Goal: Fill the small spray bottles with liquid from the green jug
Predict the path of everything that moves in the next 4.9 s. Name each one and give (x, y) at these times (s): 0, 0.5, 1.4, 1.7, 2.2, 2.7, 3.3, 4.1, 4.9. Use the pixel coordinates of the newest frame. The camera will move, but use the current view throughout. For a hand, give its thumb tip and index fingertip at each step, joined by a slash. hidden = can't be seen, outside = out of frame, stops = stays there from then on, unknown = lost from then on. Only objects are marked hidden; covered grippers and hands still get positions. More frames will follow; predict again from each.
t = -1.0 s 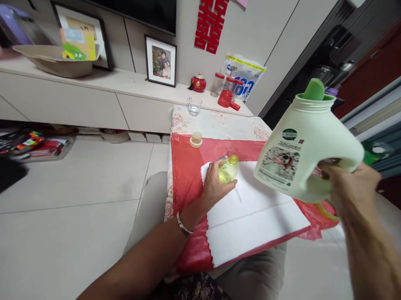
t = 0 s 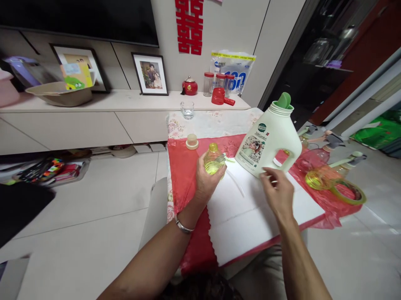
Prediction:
small yellow spray bottle: (214, 162) (214, 162) (235, 178) stops
grey and green trigger spray head: (229, 160) (229, 160) (293, 122) (304, 99) (276, 122) (275, 129) (295, 153) (286, 152) (260, 155)
left hand: (225, 166)/(210, 153) (224, 167)/(210, 154) (245, 193)/(234, 165) (245, 192)/(234, 165) (243, 191)/(235, 166) stops
right hand: (264, 174)/(266, 168) (233, 180)/(238, 182) (268, 170)/(267, 168) (263, 151)/(262, 151) (250, 159)/(248, 160) (246, 165)/(246, 164) (246, 168)/(246, 166) (252, 171)/(248, 169) (256, 181)/(253, 179)

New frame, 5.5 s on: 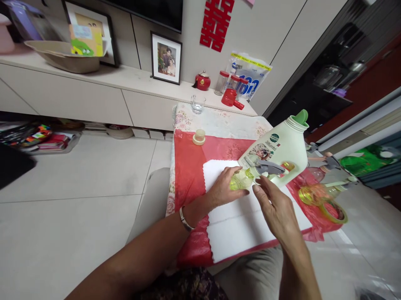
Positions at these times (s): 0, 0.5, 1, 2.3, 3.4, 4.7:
grey and green trigger spray head: (268, 169) (262, 163) (262, 164) (259, 164) (253, 167) (254, 161)
right hand: (256, 184)/(258, 175) (256, 171)/(251, 164) (253, 172)/(250, 170) (252, 173)/(250, 169) (246, 174)/(249, 165) (252, 173)/(248, 167)

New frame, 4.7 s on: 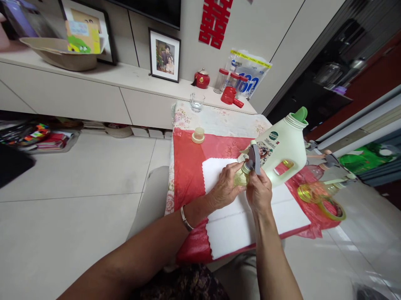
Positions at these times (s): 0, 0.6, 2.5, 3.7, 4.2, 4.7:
small yellow spray bottle: (241, 177) (240, 177) (303, 204) (299, 179) (302, 177) (302, 177)
grey and green trigger spray head: (253, 159) (253, 159) (341, 191) (326, 162) stops
left hand: (244, 187)/(243, 163) (243, 187)/(241, 162) (255, 209)/(256, 196) (252, 208)/(254, 197) (247, 192)/(245, 186) (242, 193)/(240, 187)
right hand: (251, 171)/(247, 165) (245, 172)/(244, 164) (295, 195)/(321, 192) (290, 169)/(300, 169) (285, 197)/(293, 192) (241, 194)/(233, 181)

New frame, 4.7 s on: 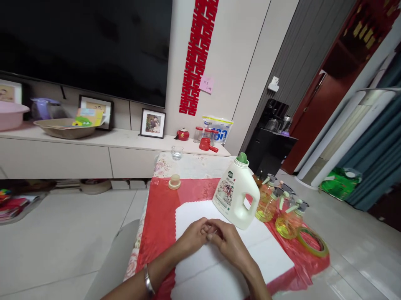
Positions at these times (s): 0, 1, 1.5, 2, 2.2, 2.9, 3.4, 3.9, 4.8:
white scalloped cloth: (244, 246) (226, 258) (236, 247) (246, 248) (247, 243) (250, 237) (238, 241) (234, 248) (249, 252)
left hand: (214, 239)/(213, 232) (182, 222)/(184, 210) (194, 215)/(200, 213) (205, 203)/(214, 200) (202, 199)/(209, 198) (209, 191)/(206, 195) (193, 199)/(193, 205) (181, 211)/(187, 210) (200, 225)/(204, 199)
right hand: (209, 238)/(203, 226) (223, 240)/(221, 231) outside unknown

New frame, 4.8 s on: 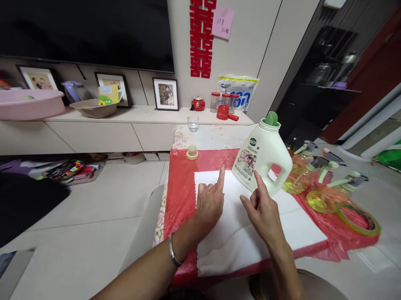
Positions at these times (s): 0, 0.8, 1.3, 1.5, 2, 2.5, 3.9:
pale green detergent jug: (262, 158) (262, 158) (262, 158) (262, 158) (262, 158) (262, 158) (250, 174)
left hand: (219, 192)/(222, 168) (216, 190)/(221, 172) (214, 191)/(221, 171) (214, 191)/(221, 171) (217, 193)/(223, 175) (241, 175)/(239, 152) (239, 180)/(227, 152)
right hand: (245, 195)/(255, 172) (245, 199)/(246, 173) (245, 200)/(245, 173) (246, 200)/(245, 173) (258, 193)/(262, 174) (318, 198)/(316, 193) (333, 197)/(332, 192)

